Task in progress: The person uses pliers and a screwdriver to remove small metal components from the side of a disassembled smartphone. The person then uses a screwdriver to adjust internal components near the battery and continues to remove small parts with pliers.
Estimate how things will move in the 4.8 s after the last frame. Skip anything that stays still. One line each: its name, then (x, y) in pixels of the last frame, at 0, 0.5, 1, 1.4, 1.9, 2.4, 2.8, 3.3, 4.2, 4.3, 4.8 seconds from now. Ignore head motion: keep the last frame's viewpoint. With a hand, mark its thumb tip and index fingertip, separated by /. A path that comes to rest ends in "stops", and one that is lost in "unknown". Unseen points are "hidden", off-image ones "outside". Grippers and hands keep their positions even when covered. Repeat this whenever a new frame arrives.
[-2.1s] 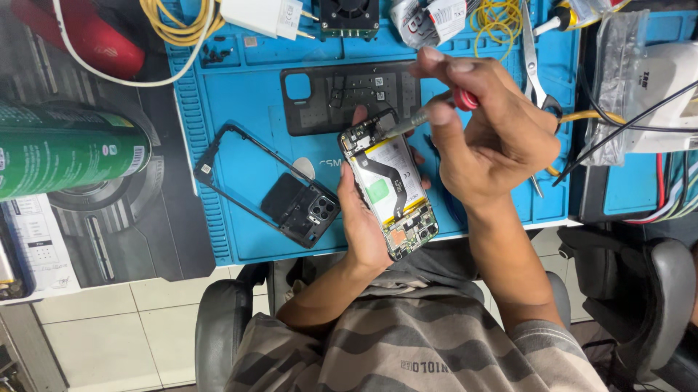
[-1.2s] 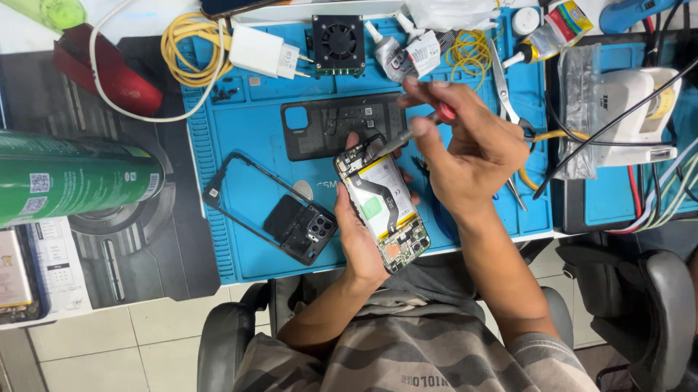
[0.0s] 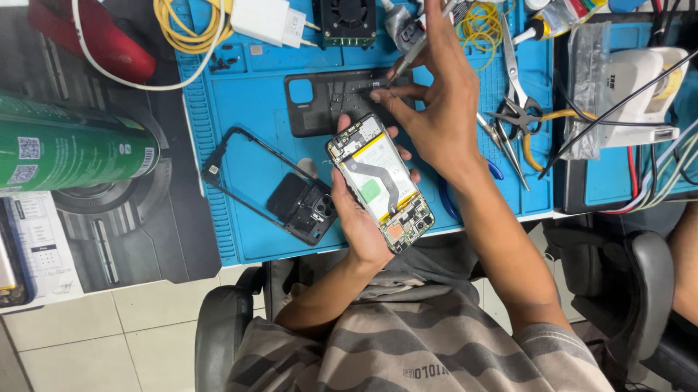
opened smartphone with exposed battery: (381, 183) (380, 182) (384, 183) (385, 183) (386, 181) (390, 183) (391, 184) (394, 185) (407, 197) stops
red-capped silver screwdriver: (417, 50) (425, 50) (439, 84) (437, 84) (439, 109) (449, 111) (450, 122) (463, 126) (493, 184) (494, 185) (500, 181)
left hand: (329, 168)/(348, 118) (329, 165)/(348, 115) (334, 167)/(351, 119) (337, 168)/(353, 121) (340, 163)/(357, 117) (346, 162)/(368, 120) (349, 164)/(370, 122) (352, 164)/(378, 123) (361, 177)/(399, 137) stops
right hand: (382, 96)/(430, 3) (394, 80)/(442, 5) (394, 118)/(495, 37) (392, 120)/(500, 37) (407, 139)/(486, 88) (476, 108)/(501, 65) (474, 121)/(502, 76) (483, 133)/(524, 87) (495, 218)/(592, 187) (494, 205)/(591, 191) (493, 195)/(609, 181)

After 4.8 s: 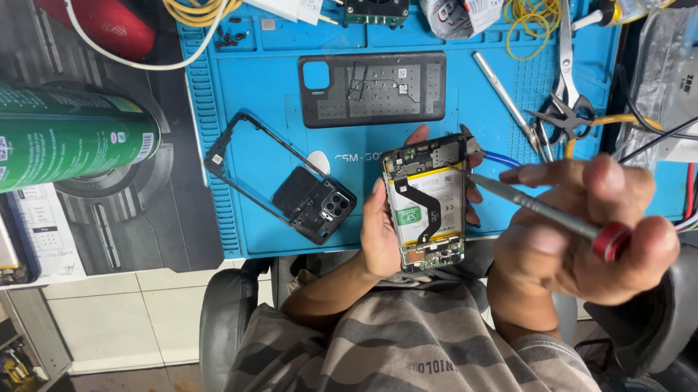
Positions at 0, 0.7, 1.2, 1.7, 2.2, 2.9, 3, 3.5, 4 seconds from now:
opened smartphone with exposed battery: (425, 204) (410, 195) (389, 185) (395, 186) (439, 211) (477, 230) (480, 230) (510, 278) (511, 291)
red-capped silver screwdriver: (543, 209) (595, 133) (457, 43) (442, 37) (516, 73) (527, 98) stops
left hand: (377, 177)/(424, 135) (358, 173)/(395, 121) (329, 170)/(361, 116) (341, 174)/(370, 113) (388, 178)/(446, 130) (435, 227)/(487, 176) (438, 235)/(493, 182) (455, 286)/(524, 255) (449, 318)/(530, 277)
right hand: (530, 221)/(693, 232) (500, 122)/(693, 123) (405, 81)/outside (409, 66)/outside (511, 109)/(497, 94) (520, 208)/(561, 184) (525, 208)/(566, 185) (553, 266)/(576, 242) (551, 287)/(575, 269)

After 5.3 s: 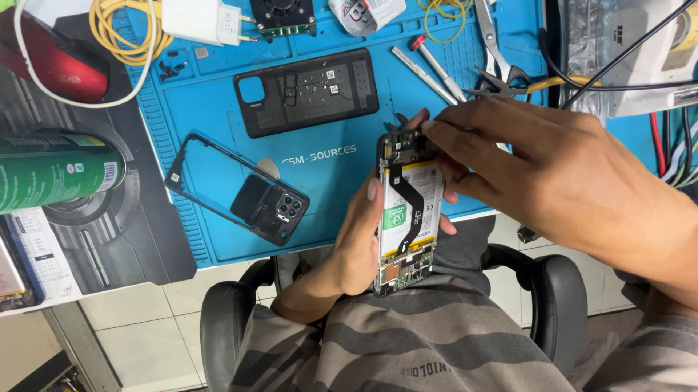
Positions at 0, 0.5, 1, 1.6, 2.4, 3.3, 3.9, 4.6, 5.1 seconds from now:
opened smartphone with exposed battery: (408, 209) (407, 204) (406, 204) (402, 201) (399, 198) (400, 199) (405, 207) (419, 202) (362, 193)
left hand: (369, 181)/(417, 125) (377, 174)/(432, 159) (376, 177)/(431, 153) (376, 165)/(418, 134) (373, 163)/(424, 163) (372, 162)/(426, 163) (374, 183)/(425, 130) (398, 229)/(438, 163) (311, 172)/(347, 112)
right hand: (449, 186)/(426, 123) (447, 186)/(433, 124) (444, 186)/(431, 129) (422, 185)/(420, 125) (420, 183)/(418, 120) (423, 184)/(418, 120) (425, 178)/(429, 153) (455, 209)/(444, 181) (444, 151)/(457, 132)

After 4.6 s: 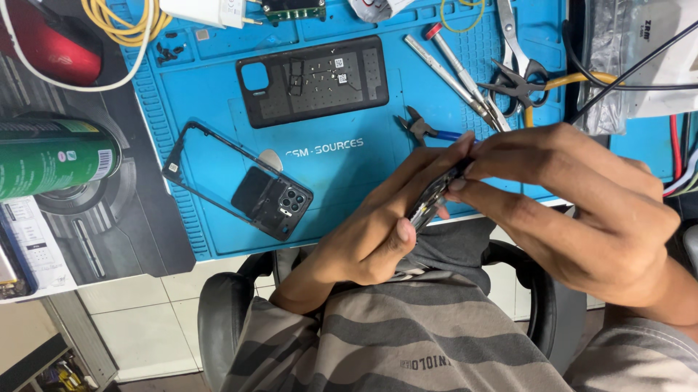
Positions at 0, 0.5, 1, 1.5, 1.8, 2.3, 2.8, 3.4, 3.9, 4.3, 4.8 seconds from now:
opened smartphone with exposed battery: (432, 198) (371, 188) (369, 175) (387, 162) (394, 159) (394, 157) (396, 157) (403, 160) (403, 161) (407, 161) (399, 157)
blue-handled cutting pliers: (424, 131) (424, 131) (433, 141) (441, 213) (433, 209) (434, 207) (436, 202) (436, 204) (438, 204) (443, 207) (431, 204)
left hand: (409, 226)/(452, 156) (319, 164)/(357, 100) (341, 207)/(365, 135) (372, 207)/(402, 123) (379, 208)/(406, 129) (381, 208)/(407, 131) (385, 206)/(411, 131) (384, 208)/(421, 134) (385, 207)/(422, 134) (388, 208)/(425, 135) (385, 213)/(419, 125)
right hand: (471, 207)/(462, 178) (455, 143)/(470, 124) (430, 180)/(450, 134) (463, 230)/(454, 184) (449, 215)/(451, 183) (450, 210)/(454, 185) (455, 209)/(454, 188) (458, 213)/(457, 189) (463, 210)/(463, 189) (463, 217)/(468, 193) (456, 213)/(461, 188)

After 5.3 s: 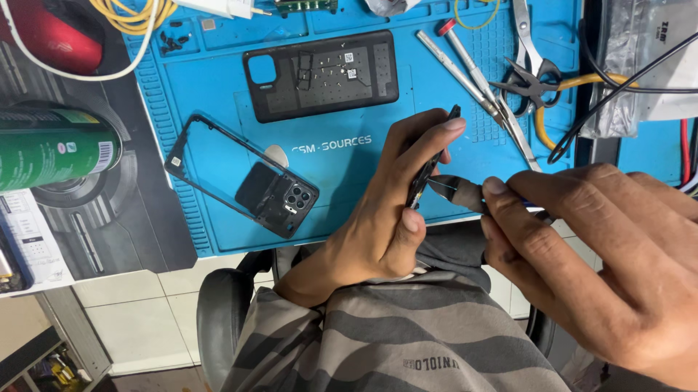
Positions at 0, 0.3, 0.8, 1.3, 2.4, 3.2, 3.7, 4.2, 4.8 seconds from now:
opened smartphone with exposed battery: (429, 166) (432, 166) (434, 183) (433, 197) (434, 191) (440, 201) (450, 209) (457, 204) (460, 203)
blue-handled cutting pliers: (474, 198) (476, 193) (477, 190) (491, 181) (475, 213) (466, 192) (489, 224) (492, 240) (506, 248)
left hand: (414, 207)/(447, 132) (413, 207)/(450, 130) (409, 203)/(456, 131) (392, 195)/(464, 138) (403, 228)/(458, 131) (398, 214)/(439, 130) (398, 227)/(468, 143) (419, 256)/(471, 147) (433, 272)/(473, 156)
right hand: (492, 226)/(493, 191) (497, 231)/(495, 186) (507, 235)/(491, 180) (527, 227)/(510, 175) (503, 248)/(496, 206) (501, 214)/(494, 182) (506, 242)/(516, 215) (502, 253)/(521, 223) (510, 266)/(529, 234)

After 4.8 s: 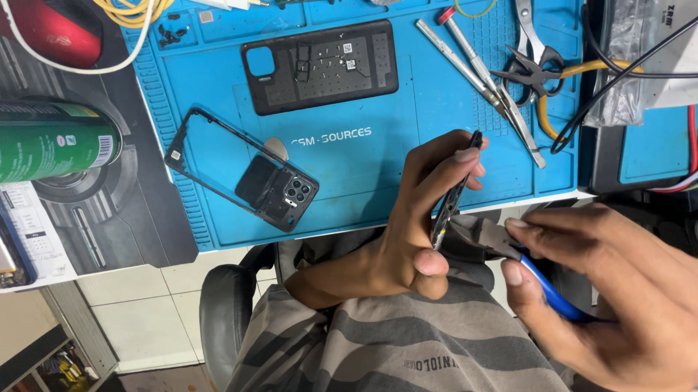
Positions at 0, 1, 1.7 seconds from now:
opened smartphone with exposed battery: (454, 196) (439, 184) (439, 187)
blue-handled cutting pliers: (503, 242) (483, 238) (481, 233)
left hand: (426, 267)/(468, 149) (422, 258)/(454, 156) (413, 256)/(459, 150)
right hand: (507, 261)/(526, 227) (478, 243)/(505, 224) (477, 238)/(506, 223)

